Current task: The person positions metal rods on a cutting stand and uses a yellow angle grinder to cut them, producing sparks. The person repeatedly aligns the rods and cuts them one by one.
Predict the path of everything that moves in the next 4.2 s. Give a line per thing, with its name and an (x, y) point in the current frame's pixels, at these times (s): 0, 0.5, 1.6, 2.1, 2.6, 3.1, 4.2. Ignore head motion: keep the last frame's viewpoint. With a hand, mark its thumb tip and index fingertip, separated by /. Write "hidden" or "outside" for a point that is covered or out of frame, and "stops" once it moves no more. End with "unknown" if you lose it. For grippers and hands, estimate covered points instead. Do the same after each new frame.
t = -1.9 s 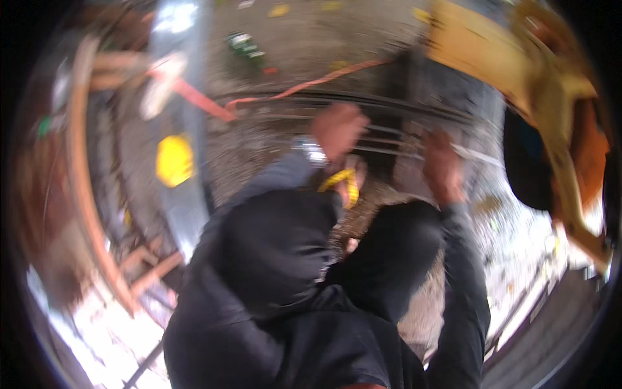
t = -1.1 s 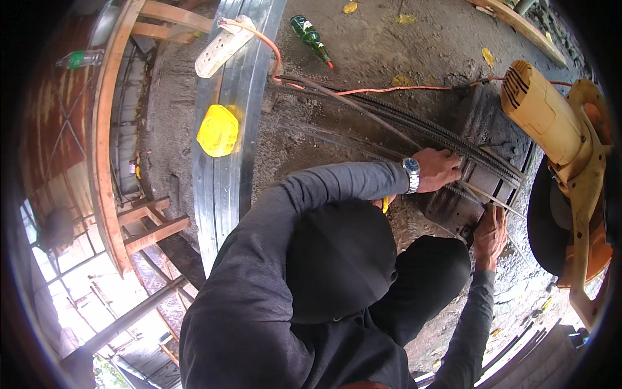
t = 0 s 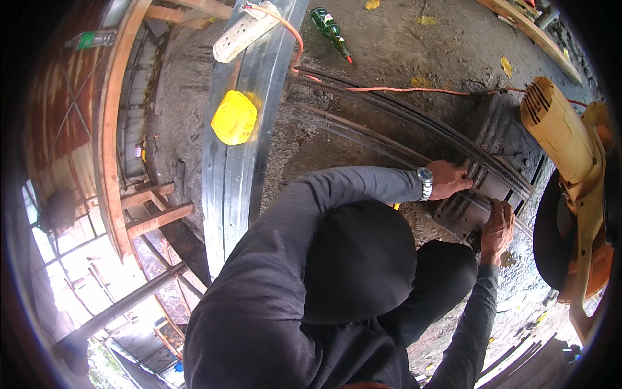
pair of short rebar rods: (398, 156) (398, 155) (439, 151) (423, 129) (429, 135) (432, 142) (399, 123)
long rebar rod: (471, 193) (475, 193) (481, 177) (478, 165) (470, 158) (471, 167) (466, 164)
left hand: (456, 188)/(467, 185) (460, 194)/(473, 186) (423, 145)/(426, 138) (410, 126)/(407, 124) (378, 109)/(371, 115) (392, 133)/(399, 119) (371, 118)/(369, 102)
right hand: (496, 214)/(496, 200) (494, 208)/(494, 195) (454, 164)/(453, 165) (439, 139)/(438, 139) (402, 125)/(403, 124) (397, 131)/(401, 126) (427, 140)/(427, 140)

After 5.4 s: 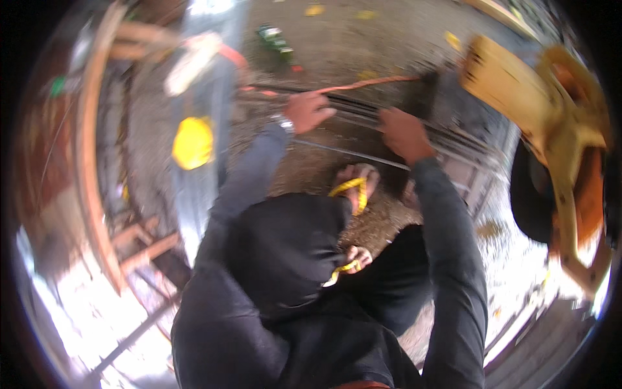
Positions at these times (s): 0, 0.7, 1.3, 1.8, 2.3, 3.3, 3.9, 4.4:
pair of short rebar rods: (355, 119) (364, 148) (349, 139) (334, 148) (372, 166) (335, 169) (330, 172) (348, 182)
left hand: (329, 113)/(322, 105) (330, 147)/(317, 138) (313, 144)/(306, 135) (304, 145)/(306, 136) (294, 151)/(298, 146) (309, 169)/(306, 157) (309, 169)/(305, 156) (334, 177)/(326, 172)
right hand: (384, 127)/(386, 122) (381, 159)/(383, 148) (359, 152)/(359, 141) (352, 172)/(358, 157) (344, 162)/(346, 165) (353, 172)/(351, 166) (354, 171)/(353, 164) (375, 181)/(383, 182)

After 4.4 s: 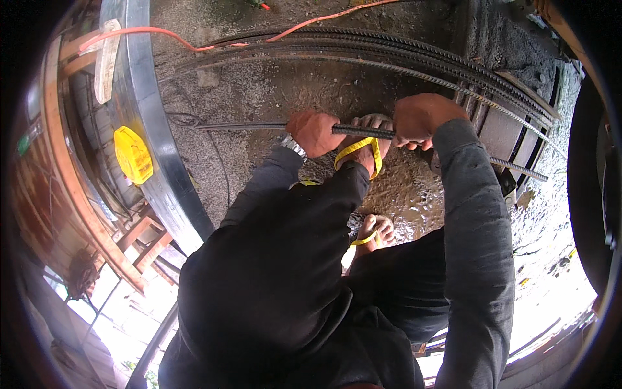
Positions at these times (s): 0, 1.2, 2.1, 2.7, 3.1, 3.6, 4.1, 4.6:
bundle of dark rebar rods: (374, 44) (374, 44) (395, 47) (430, 57) (428, 58) (424, 58) (447, 61) (451, 63)
pair of short rebar rods: (364, 131) (357, 126) (379, 121) stops
left hand: (344, 133)/(334, 126) (312, 99)/(303, 87) (332, 54)/(335, 23) (378, 56)/(388, 36) (416, 71)/(426, 46) (374, 59)/(366, 31) (398, 51)/(376, 29) (441, 68)/(415, 44)
right hand: (399, 140)/(410, 139) (379, 133)/(379, 126) (412, 200)/(415, 184) (416, 210)/(422, 180) (442, 218)/(448, 173) (426, 197)/(432, 162) (415, 176)/(432, 152) (428, 174)/(435, 148)

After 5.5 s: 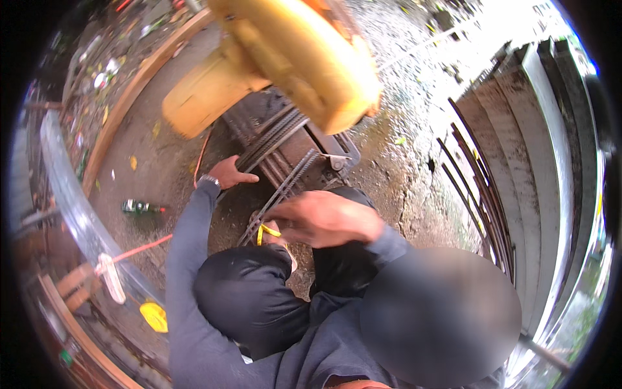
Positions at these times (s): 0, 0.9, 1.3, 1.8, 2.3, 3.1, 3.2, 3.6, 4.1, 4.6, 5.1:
yellow chop saw: (277, 68) (277, 68) (277, 68) (277, 68) (277, 68) (277, 68) (277, 68) (261, 45) (268, 76) (279, 82) (279, 83)
bundle of dark rebar rods: (258, 151) (256, 151) (254, 151) (256, 147) (256, 145) (260, 144) (263, 141) (263, 138) (258, 147) (254, 148) hidden
long rebar rod: (277, 144) (264, 154) (263, 154) (272, 144) (276, 137) (291, 128) (291, 125) (293, 122) (294, 124) (284, 130) hidden
left hand: (254, 179)/(234, 157) (244, 182)/(231, 157) (244, 181)/(231, 157) (242, 182)/(228, 157) (246, 178)/(227, 156) (243, 174)/(235, 160) stops
right hand: (282, 241)/(272, 218) (355, 84)/(354, 83) (349, 87)/(352, 85) (352, 79)/(353, 82) (349, 79)/(353, 77) (398, 39)/(392, 15) (291, 35)/outside (218, 17)/(246, 28) (264, 68)/(287, 86) (292, 99)/(310, 119) (300, 105)/(318, 118)

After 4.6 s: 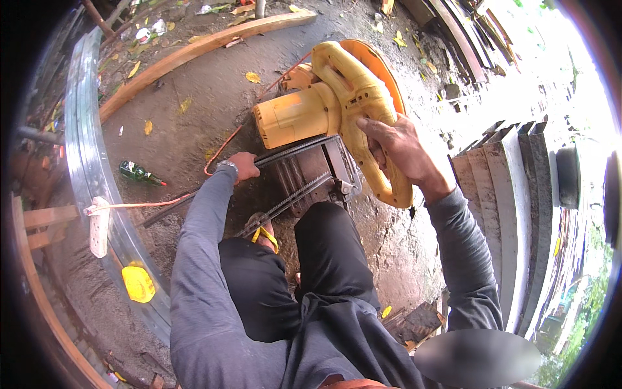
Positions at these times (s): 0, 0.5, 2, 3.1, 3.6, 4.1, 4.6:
yellow chop saw: (345, 109) (342, 110) (331, 113) (331, 112) (332, 118) stops
bundle of dark rebar rods: (272, 157) hidden (247, 160) (242, 159) (246, 162) stops
right hand: (363, 125)/(366, 142) (364, 130)/(370, 144) (351, 152)/(361, 144) (357, 155)/(366, 149) (359, 159)/(368, 151) (357, 164)/(362, 150) (352, 168)/(362, 149)

